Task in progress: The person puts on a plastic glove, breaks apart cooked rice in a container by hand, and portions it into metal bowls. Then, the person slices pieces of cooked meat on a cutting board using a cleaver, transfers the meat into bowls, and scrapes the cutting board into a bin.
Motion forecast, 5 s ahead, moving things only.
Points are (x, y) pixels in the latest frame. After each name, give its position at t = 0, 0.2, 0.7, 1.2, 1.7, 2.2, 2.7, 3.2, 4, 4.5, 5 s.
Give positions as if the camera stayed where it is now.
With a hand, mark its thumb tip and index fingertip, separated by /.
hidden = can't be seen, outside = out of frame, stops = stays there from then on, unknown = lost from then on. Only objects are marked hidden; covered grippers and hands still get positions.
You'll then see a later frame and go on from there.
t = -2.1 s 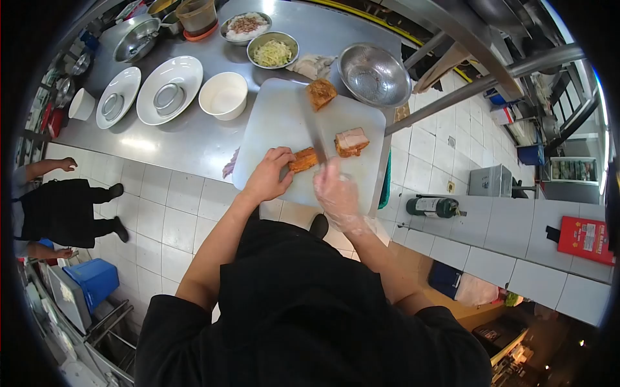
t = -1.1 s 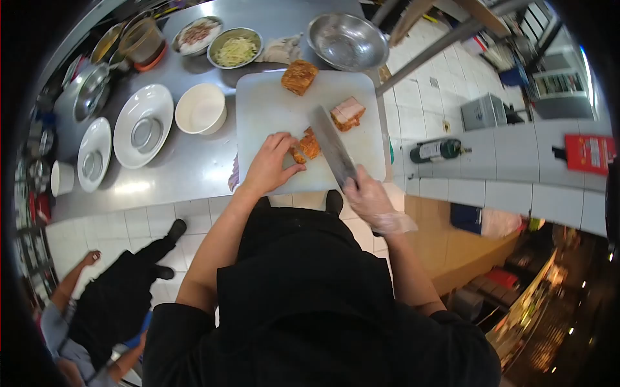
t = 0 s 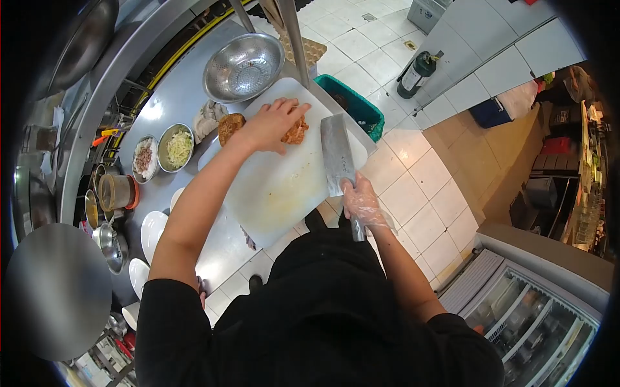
steel cleaver: (338, 158) (329, 151) (296, 161) (231, 184) (339, 116) (280, 141) (237, 167) (252, 162) (259, 157) (254, 154) (250, 175)
strip of roast pork: (295, 132) (290, 133) (276, 136) (193, 204) (191, 212) stops
sliced pork belly portion: (287, 114) (285, 117) (280, 125) (196, 199) stops
browned roast pork chunk: (231, 128) (231, 128) (231, 128) (231, 128) (236, 129) (267, 170) (262, 171) (261, 170) (267, 168) stops
left hand: (281, 148)/(305, 108) (288, 145)/(312, 118) (275, 151)/(271, 122) (201, 211)/(180, 197) (240, 144)/(228, 114) (269, 178)/(243, 170) (269, 188)/(253, 174) (262, 178)/(244, 166) (272, 167)/(256, 159) (272, 171)/(255, 161) (267, 186)/(251, 175)
right hand: (343, 182)/(344, 184) (330, 172)/(335, 179) (302, 172)/(311, 174) (264, 204)/(272, 193) (357, 139)/(364, 136) (326, 154)/(324, 146) (276, 177)/(277, 168) (291, 176)/(293, 167) (296, 164)/(302, 160) (292, 168)/(293, 161) (297, 190)/(295, 180)

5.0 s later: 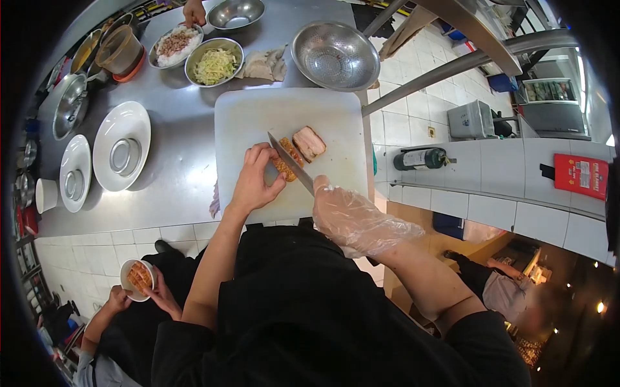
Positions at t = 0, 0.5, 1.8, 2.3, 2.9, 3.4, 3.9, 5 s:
steel cleaver: (291, 163) (274, 150) (310, 173) (304, 152) (267, 179) (256, 178) (262, 161) (306, 185)
browned roast pork chunk: (287, 161) (284, 159) (268, 178) (272, 174) (264, 179) (260, 180) (261, 181) (279, 179)
thick pork belly slices: (309, 143) (309, 143) (314, 146) (319, 135) stops
left hand: (281, 176)/(276, 156) (281, 176)/(275, 159) (263, 197)/(273, 154) (272, 187)/(252, 155) (266, 196)/(255, 177) (262, 199)/(252, 184) (268, 189)/(254, 174) (269, 194)/(282, 158)
right hand: (328, 211)/(329, 201) (317, 218)/(308, 190) (332, 195)/(335, 192) (331, 179)/(333, 175) (315, 204)/(317, 196) (302, 203)/(305, 196) (302, 189)/(311, 184) (317, 213)/(317, 215)

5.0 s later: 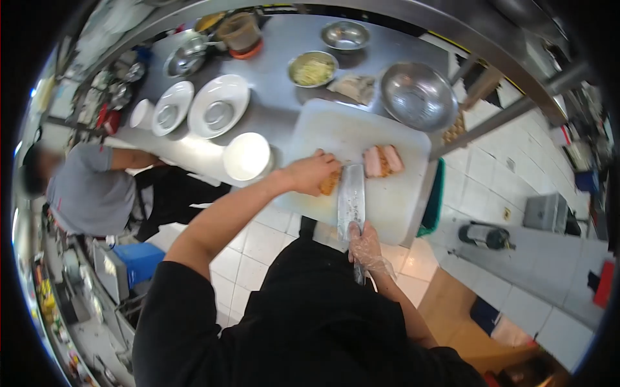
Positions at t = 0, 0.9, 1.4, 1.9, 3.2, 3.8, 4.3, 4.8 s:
steel cleaver: (352, 198) (240, 76) (389, 160) (418, 175) (380, 180) (338, 169) (341, 161) (332, 176)
browned roast pork chunk: (329, 181) (221, 94) stops
thick pork belly slices: (382, 161) (382, 161) (382, 161) (395, 162) (351, 180) (340, 181) (338, 177) (343, 178)
left hand: (317, 192)/(340, 167) (226, 93)/(218, 88) (263, 77)/(239, 63) (390, 181)/(391, 143) (337, 193)/(351, 177) (326, 191)/(335, 176) (322, 184)/(329, 169) (324, 186)/(330, 174)
right hand: (349, 225)/(351, 230) (256, 96)/(267, 95) (388, 203)/(399, 201) (422, 208)/(427, 205) (374, 217)/(382, 216) (341, 211)/(348, 208) (336, 203)/(345, 202) (327, 216)/(332, 217)

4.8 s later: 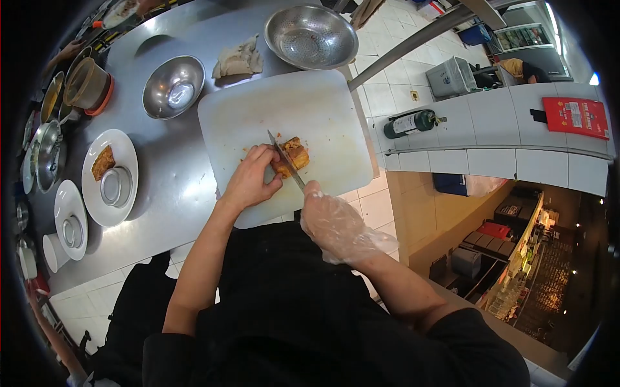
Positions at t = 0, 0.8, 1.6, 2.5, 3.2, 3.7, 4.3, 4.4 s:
steel cleaver: (287, 162) (308, 140) (294, 141) (301, 162) (345, 181) (305, 199) (120, 185) (132, 175)
thick pork belly slices: (291, 157) (295, 158) (292, 166) (291, 163) (309, 162) (296, 157) (103, 187) (102, 184)
left hand: (278, 177)/(276, 162) (300, 171)/(290, 144) (299, 175)/(292, 152) (296, 176)/(289, 156) (311, 182)/(315, 152) (305, 156)/(297, 143) (104, 175)/(101, 176) (108, 176)/(103, 171)
right hand: (312, 204)/(316, 201) (335, 180)/(340, 177) (321, 171)/(324, 163) (333, 205)/(338, 199) (355, 207)/(349, 209) (306, 206)/(307, 212) (145, 206)/(146, 194) (156, 203)/(168, 187)

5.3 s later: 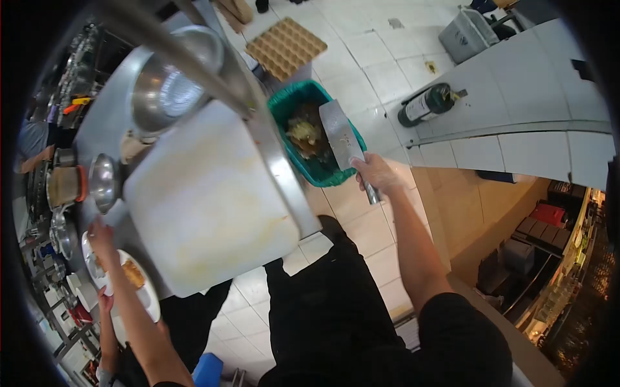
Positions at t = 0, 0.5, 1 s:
steel cleaver: (341, 135) (375, 216) (359, 204)
small steel bowl: (104, 183) (105, 181) (104, 203)
left hand: (96, 219)/(95, 218) (107, 208)/(109, 202) (107, 239)/(112, 235)
right hand: (351, 161)/(353, 166) (381, 226)/(381, 241) (377, 226)/(375, 210)

